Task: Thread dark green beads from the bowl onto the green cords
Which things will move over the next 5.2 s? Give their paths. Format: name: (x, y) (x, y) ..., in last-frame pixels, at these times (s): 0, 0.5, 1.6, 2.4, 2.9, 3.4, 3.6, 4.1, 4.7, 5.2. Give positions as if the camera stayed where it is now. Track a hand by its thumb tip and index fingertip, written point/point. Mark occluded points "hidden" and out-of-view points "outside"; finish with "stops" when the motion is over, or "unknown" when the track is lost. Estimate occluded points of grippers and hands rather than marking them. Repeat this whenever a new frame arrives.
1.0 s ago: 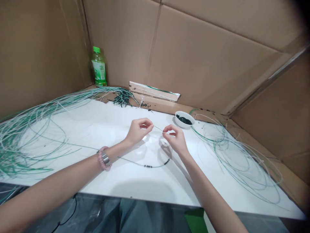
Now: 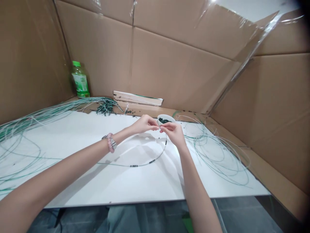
green cord with threaded beads: (134, 166) (138, 153) (125, 173) stops
left hand: (158, 128)/(158, 129) (161, 139)/(161, 139) (142, 132)/(144, 131) (142, 132)/(142, 131) (143, 133)/(143, 132) stops
right hand: (160, 127)/(160, 127) (172, 119)/(170, 121) (143, 133)/(147, 137) (145, 135)/(147, 137) (145, 136)/(146, 138) (146, 137)/(146, 139) (145, 136)/(145, 139) (144, 135)/(144, 138) (149, 133)/(146, 135) (148, 134)/(145, 137)

